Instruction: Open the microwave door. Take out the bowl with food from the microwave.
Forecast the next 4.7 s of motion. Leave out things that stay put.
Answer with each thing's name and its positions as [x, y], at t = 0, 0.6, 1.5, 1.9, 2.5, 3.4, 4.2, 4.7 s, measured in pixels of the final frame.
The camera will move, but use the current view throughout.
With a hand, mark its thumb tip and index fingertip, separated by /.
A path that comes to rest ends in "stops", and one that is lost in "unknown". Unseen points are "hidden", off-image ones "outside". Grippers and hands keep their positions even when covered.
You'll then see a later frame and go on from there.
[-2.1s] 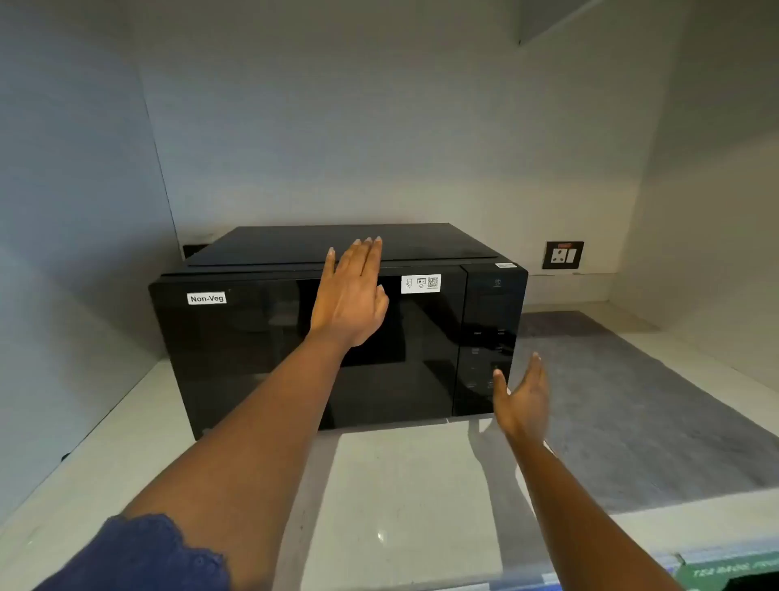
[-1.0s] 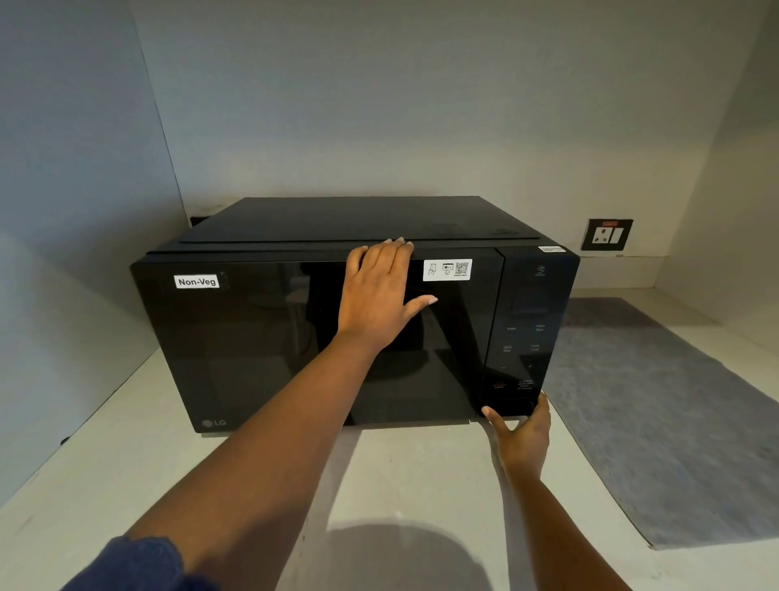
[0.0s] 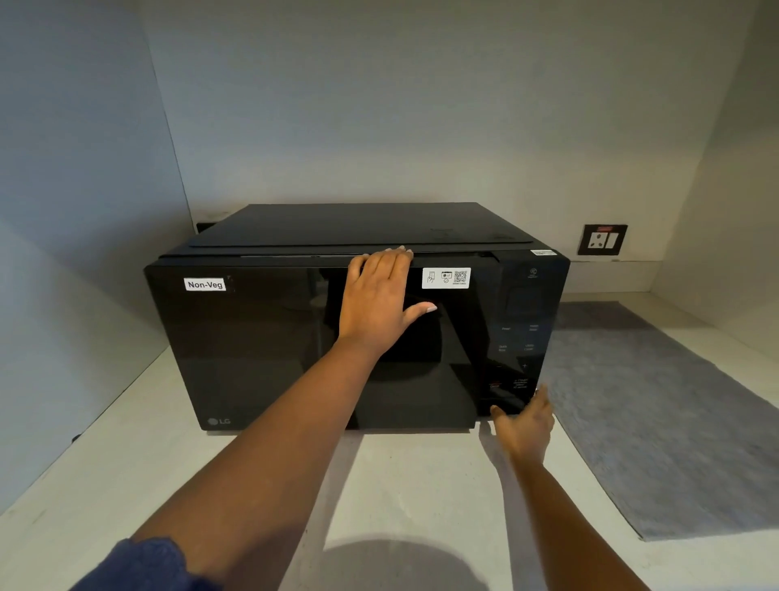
black microwave door: [329, 346] [337, 345] [324, 387] [293, 419] [170, 484] [65, 456] stops
left hand: [435, 298]/[408, 246] [424, 291]/[409, 241] [362, 275]/[368, 286] [303, 303]/[303, 294] [182, 365]/[150, 308] [218, 318]/[204, 324] [291, 316]/[301, 316] [314, 315]/[319, 316]
right hand: [493, 406]/[541, 383] [447, 270]/[455, 240] [474, 320]/[445, 305] [377, 384]/[345, 355] [115, 526]/[55, 495] [322, 386]/[310, 364] [373, 312]/[369, 320] [358, 311]/[356, 310]

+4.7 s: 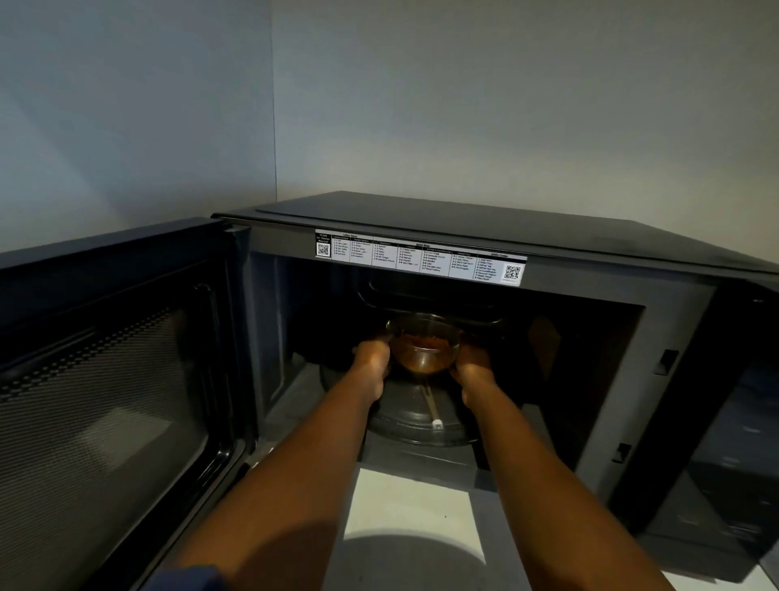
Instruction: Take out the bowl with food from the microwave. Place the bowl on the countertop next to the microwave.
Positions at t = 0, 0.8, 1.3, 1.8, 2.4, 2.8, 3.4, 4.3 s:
glass bowl of orange food: [424, 345] [438, 364] [514, 444] outside outside outside outside outside
left hand: [391, 334]/[396, 336] [397, 348]/[415, 345] [434, 413]/[449, 399] [739, 477]/[731, 460] outside outside outside outside
right hand: [449, 339]/[444, 338] [484, 353]/[473, 366] [574, 423]/[553, 402] outside outside outside outside outside

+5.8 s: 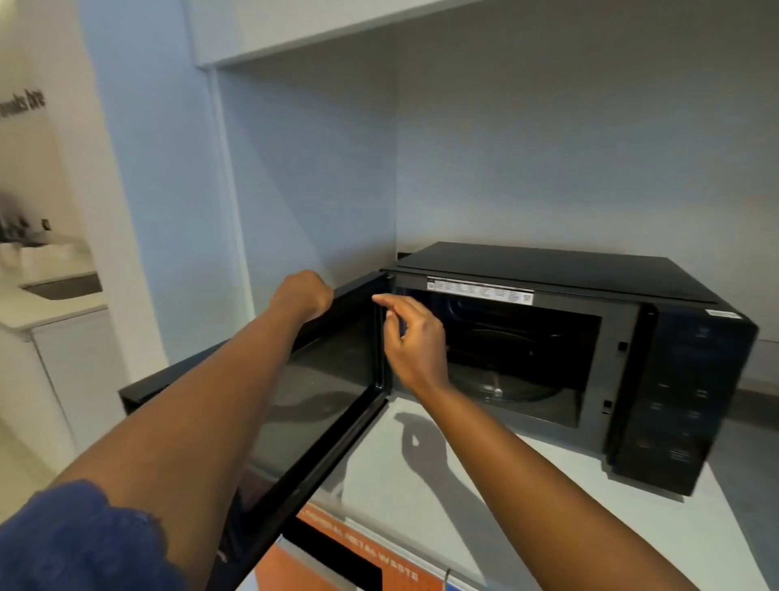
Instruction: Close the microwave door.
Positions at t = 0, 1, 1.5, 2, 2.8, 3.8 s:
black microwave door: [298, 408] [349, 419] [457, 405] [477, 372] [479, 360] [482, 356]
left hand: [317, 294]/[316, 298] [368, 296]/[369, 301] [417, 289]/[405, 297] [457, 295]/[437, 294] [486, 313]/[477, 271] [487, 309]/[478, 267]
right hand: [393, 313]/[375, 296] [353, 314]/[350, 327] [477, 341]/[465, 323] [543, 330]/[535, 296] [569, 331]/[596, 286] [571, 322]/[601, 286]

